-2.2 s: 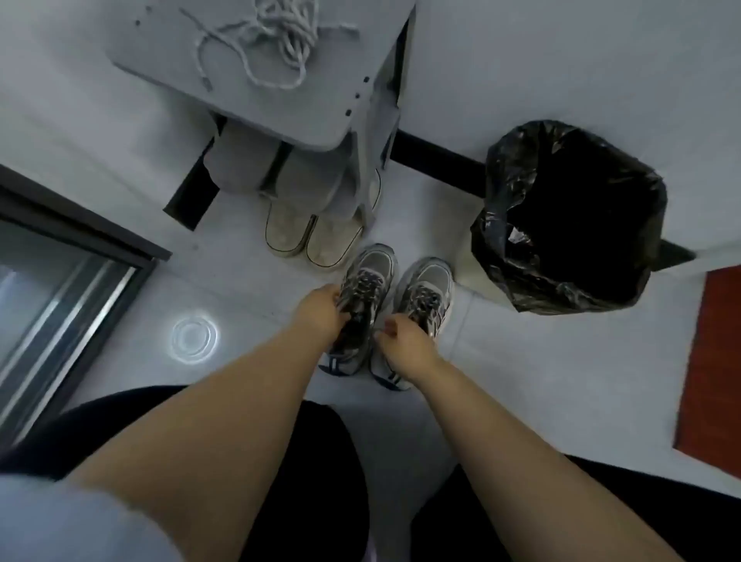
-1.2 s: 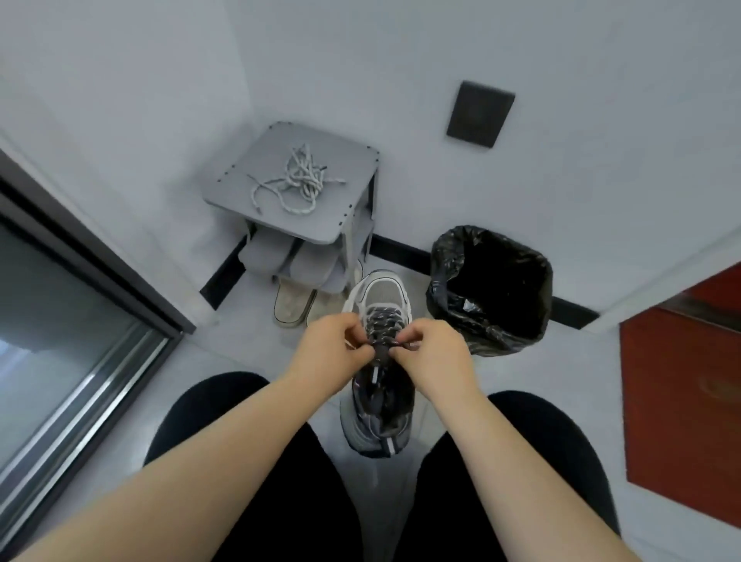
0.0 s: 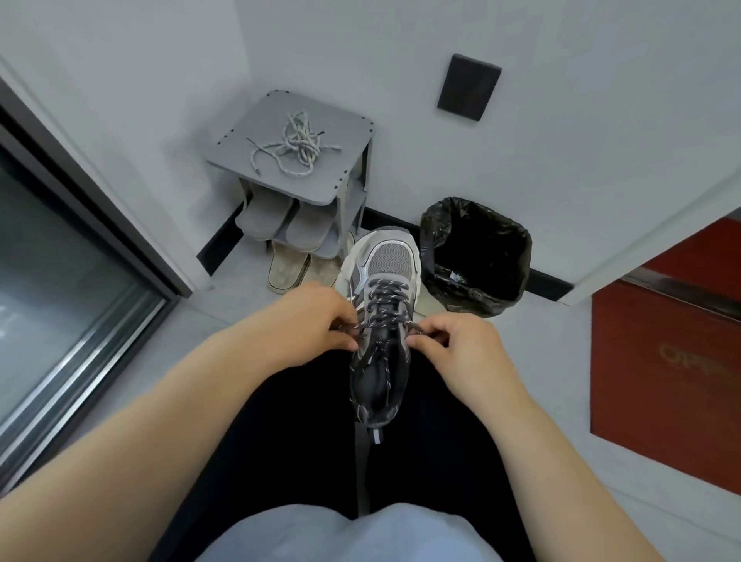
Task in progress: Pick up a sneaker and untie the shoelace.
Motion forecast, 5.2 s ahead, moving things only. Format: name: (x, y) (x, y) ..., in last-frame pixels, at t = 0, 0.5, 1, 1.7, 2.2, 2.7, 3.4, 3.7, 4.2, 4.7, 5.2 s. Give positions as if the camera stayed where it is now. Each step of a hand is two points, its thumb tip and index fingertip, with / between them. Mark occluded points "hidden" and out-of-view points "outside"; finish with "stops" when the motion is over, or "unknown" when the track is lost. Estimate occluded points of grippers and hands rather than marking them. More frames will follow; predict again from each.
gray and white sneaker: (381, 328) (383, 327) (379, 326) (383, 328) (378, 328) (380, 376) stops
dark patterned shoelace: (384, 309) (389, 304) (384, 304) (391, 308) (384, 313) (389, 356) (393, 346) (384, 344) (378, 341) (381, 340) (383, 337)
left hand: (362, 341)/(357, 331) (350, 280)/(351, 286) (357, 295)/(343, 301) (382, 317)/(379, 315) (373, 309)/(367, 305) (372, 368)/(371, 350) (375, 338)/(377, 351) (348, 351)/(337, 337) (309, 280)/(298, 290) (332, 317)/(333, 300) (369, 342)/(376, 338)
right hand: (407, 335)/(413, 341) (414, 326)/(414, 319) (405, 341)/(401, 333) (417, 299)/(403, 304) (394, 323)/(401, 318) (403, 383)/(401, 375) (407, 339)/(416, 356) (423, 360)/(432, 362) (448, 345)/(454, 322) (456, 343)/(453, 346) (403, 356)/(397, 358)

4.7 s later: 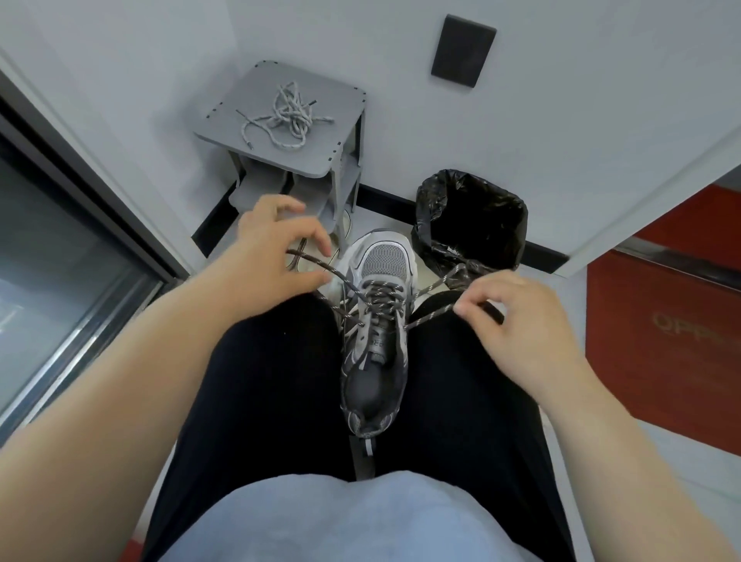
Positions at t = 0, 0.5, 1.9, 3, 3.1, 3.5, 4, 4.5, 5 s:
left hand: (332, 281)/(333, 262) (369, 305)/(376, 303) (375, 300)/(373, 297) (362, 310)/(353, 303) (356, 309)/(350, 303) (370, 279)/(364, 287) (361, 294)/(347, 298) (306, 221)/(293, 232) (341, 269)/(358, 252)
right hand: (455, 302)/(452, 305) (403, 317)/(397, 320) (406, 291)/(406, 314) (389, 317)/(394, 322) (400, 311)/(405, 315) (393, 308)/(401, 302) (400, 310)/(407, 313) (405, 312)/(412, 318) (403, 297)/(396, 291)

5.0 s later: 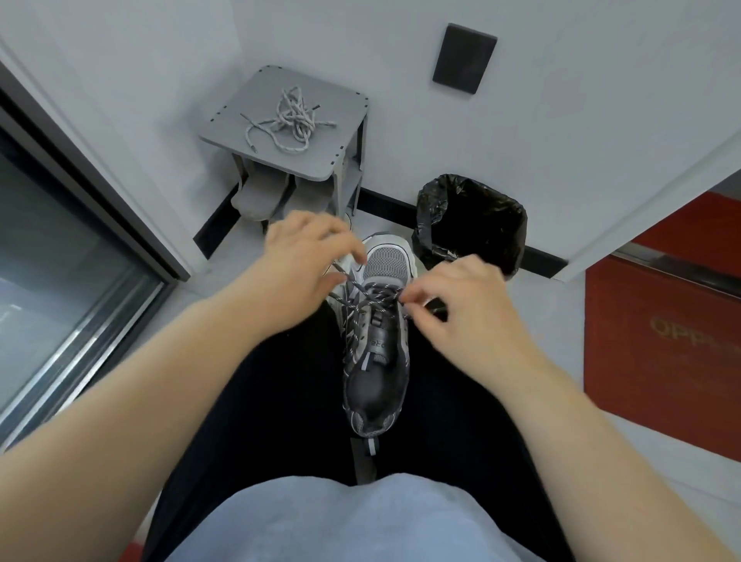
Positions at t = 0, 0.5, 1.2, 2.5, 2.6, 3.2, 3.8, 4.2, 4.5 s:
dark patterned shoelace: (380, 298) (385, 296) (435, 283) (386, 298) stops
left hand: (344, 270)/(362, 254) (327, 242)/(337, 253) (422, 329)/(418, 311) (377, 297)/(364, 285) (362, 301)/(357, 294) (339, 244)/(330, 247) (277, 216)/(270, 217) (284, 206)/(287, 210) (340, 256)/(374, 254)
right hand: (406, 298)/(399, 293) (483, 276)/(474, 282) (483, 253)/(474, 267) (399, 282)/(402, 290) (402, 282)/(404, 291) (424, 295)/(429, 302) (438, 296)/(444, 288) (452, 280)/(461, 294) (418, 277)/(413, 269)

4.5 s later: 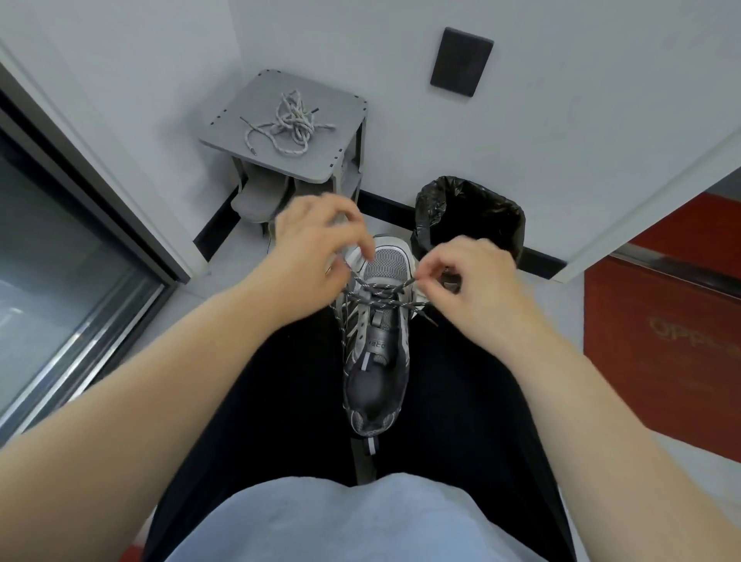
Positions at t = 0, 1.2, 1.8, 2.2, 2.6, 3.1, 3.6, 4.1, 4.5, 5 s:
dark patterned shoelace: (382, 295) (385, 296) (387, 289) (420, 295) (418, 301) (395, 292) (380, 293) (397, 278) (384, 255) (400, 266)
left hand: (339, 256)/(372, 254) (379, 274)/(367, 278) (341, 257)/(338, 264) (418, 311)/(418, 297) (409, 291)/(418, 294) (370, 264)/(384, 263) (368, 284)/(372, 274) (375, 259)/(376, 261) (375, 250)/(381, 246) (381, 261)/(381, 263)
right hand: (416, 277)/(411, 269) (400, 290)/(401, 284) (444, 268)/(437, 279) (440, 260)/(430, 271) (408, 302)/(414, 309) (405, 292)/(407, 315) (385, 283)/(382, 278) (419, 251)/(411, 254) (358, 270)/(363, 274) (391, 250)/(394, 213)

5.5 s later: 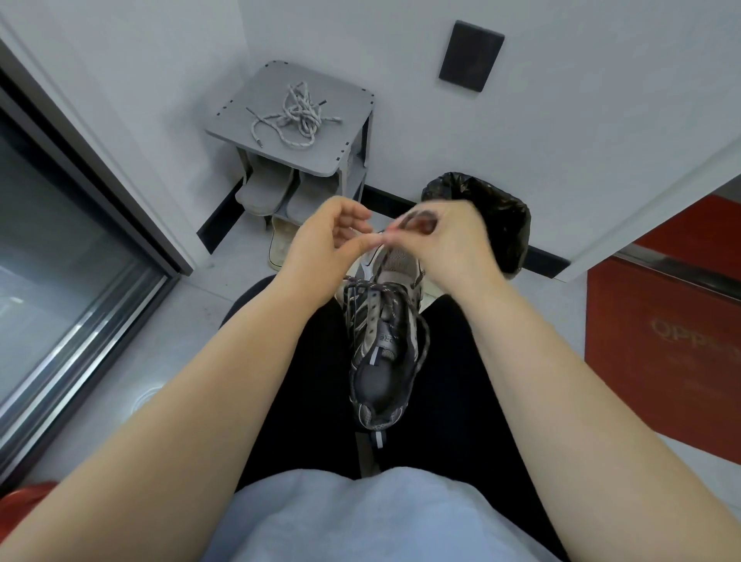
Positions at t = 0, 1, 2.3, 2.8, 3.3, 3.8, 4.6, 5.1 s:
dark patterned shoelace: (398, 257) (446, 221) (439, 236) (432, 269) (450, 261) (434, 256) (460, 262) (432, 275)
left hand: (384, 238)/(378, 220) (391, 272)/(391, 274) (415, 275)/(419, 265) (414, 255)/(422, 258) (420, 272)/(425, 254) (426, 246)/(440, 232) (430, 294)/(433, 287) (422, 277)/(421, 259)
right hand: (376, 236)/(383, 233) (426, 157)/(439, 165) (468, 197)/(455, 202) (423, 236)/(431, 228) (475, 209)/(447, 237) (421, 259)/(411, 273) (473, 255)/(459, 236) (432, 291)/(427, 293)

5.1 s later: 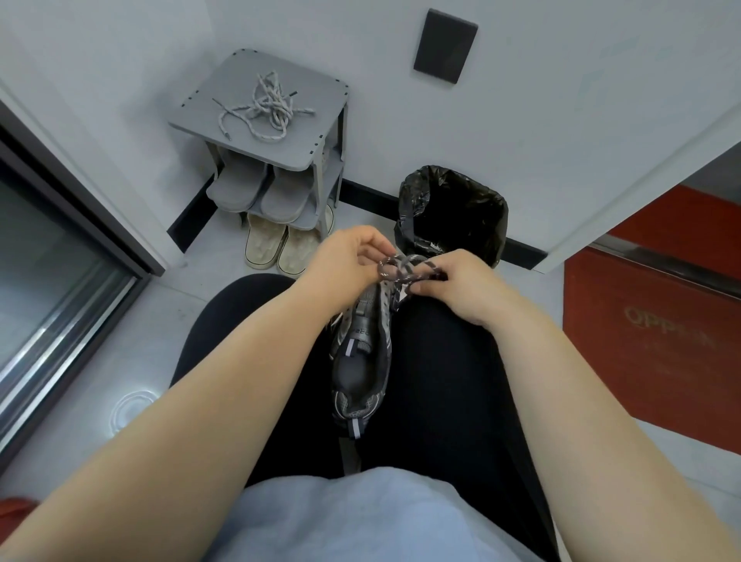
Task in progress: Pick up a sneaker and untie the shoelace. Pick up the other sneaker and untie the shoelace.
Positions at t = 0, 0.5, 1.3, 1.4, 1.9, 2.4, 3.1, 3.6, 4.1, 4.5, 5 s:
gray and white sneaker: (362, 330) (363, 327) (313, 307) (314, 307) (320, 308) (318, 311) hidden hidden hidden hidden hidden
gray and white sneaker: hidden hidden (367, 300) (367, 300) (364, 299) (366, 304) (350, 294) (355, 291) stops
dark patterned shoelace: (406, 271) (444, 231) hidden hidden hidden hidden hidden hidden hidden hidden hidden
dark patterned shoelace: hidden hidden (369, 286) (369, 286) (368, 289) (368, 272) (355, 269) (359, 266) (357, 264) (360, 263) (363, 268)
left hand: (396, 273)/(395, 255) (341, 303)/(343, 299) (302, 293)/(304, 289) (302, 294)/(304, 285) (314, 308)/(311, 292) (369, 278)/(347, 261) (339, 288)/(333, 297) (336, 269)/(331, 279) (281, 238)/(275, 245) (293, 269)/(279, 273) (346, 270)/(342, 272)
right hand: (407, 288)/(402, 289) (461, 237)/(455, 223) (470, 231)/(464, 228) (459, 231)/(446, 236) (375, 307)/(379, 317) (381, 285)/(394, 297) (364, 310)/(373, 318) (379, 274)/(375, 287) (420, 273)/(429, 273) (441, 239)/(457, 250) (401, 281)/(385, 293)

